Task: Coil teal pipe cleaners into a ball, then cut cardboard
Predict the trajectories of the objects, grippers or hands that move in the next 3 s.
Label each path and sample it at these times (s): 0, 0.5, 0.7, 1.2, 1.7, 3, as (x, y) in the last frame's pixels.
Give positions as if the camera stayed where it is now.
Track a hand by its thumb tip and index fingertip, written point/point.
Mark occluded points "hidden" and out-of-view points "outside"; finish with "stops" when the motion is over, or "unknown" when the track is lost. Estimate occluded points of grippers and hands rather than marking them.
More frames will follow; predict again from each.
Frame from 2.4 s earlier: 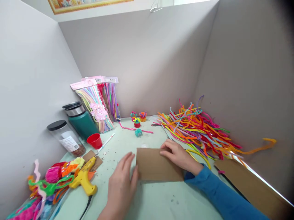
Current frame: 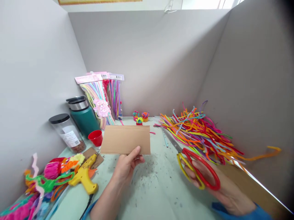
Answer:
brown cardboard rectangle: (126, 140) (123, 136) (124, 136) (130, 139) (131, 139) (134, 137)
scissors with red and yellow handles: (193, 165) (164, 157) (162, 164) (164, 164) (164, 164) (162, 167)
left hand: (140, 148)/(140, 147) (131, 140)/(137, 142) (132, 141)/(138, 143) (139, 146)/(147, 149) (140, 145)/(148, 151) (142, 146)/(149, 155)
right hand: (193, 161)/(182, 158) (172, 166)/(156, 152) (166, 173)/(155, 157) (170, 170)/(153, 160) (165, 168)/(155, 163) (161, 171)/(153, 166)

